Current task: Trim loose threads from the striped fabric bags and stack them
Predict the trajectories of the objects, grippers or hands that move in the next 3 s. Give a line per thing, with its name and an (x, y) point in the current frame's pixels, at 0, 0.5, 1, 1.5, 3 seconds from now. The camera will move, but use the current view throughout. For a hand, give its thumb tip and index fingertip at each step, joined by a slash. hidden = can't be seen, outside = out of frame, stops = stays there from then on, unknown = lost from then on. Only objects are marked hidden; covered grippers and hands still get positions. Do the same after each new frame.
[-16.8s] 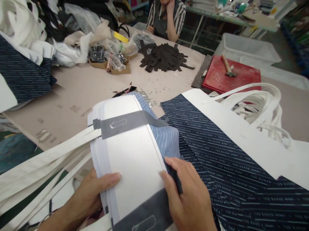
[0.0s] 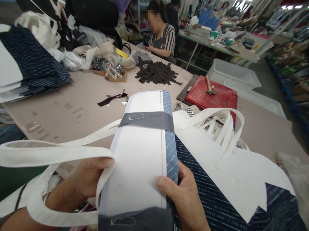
thin stack of striped bag panels with white handles: (142, 157) (146, 159) (140, 174) (140, 165) (144, 166)
right hand: (156, 179)/(154, 163) (158, 185)/(177, 145) (153, 187)/(159, 162) (139, 198)/(155, 158) (222, 171)/(224, 180)

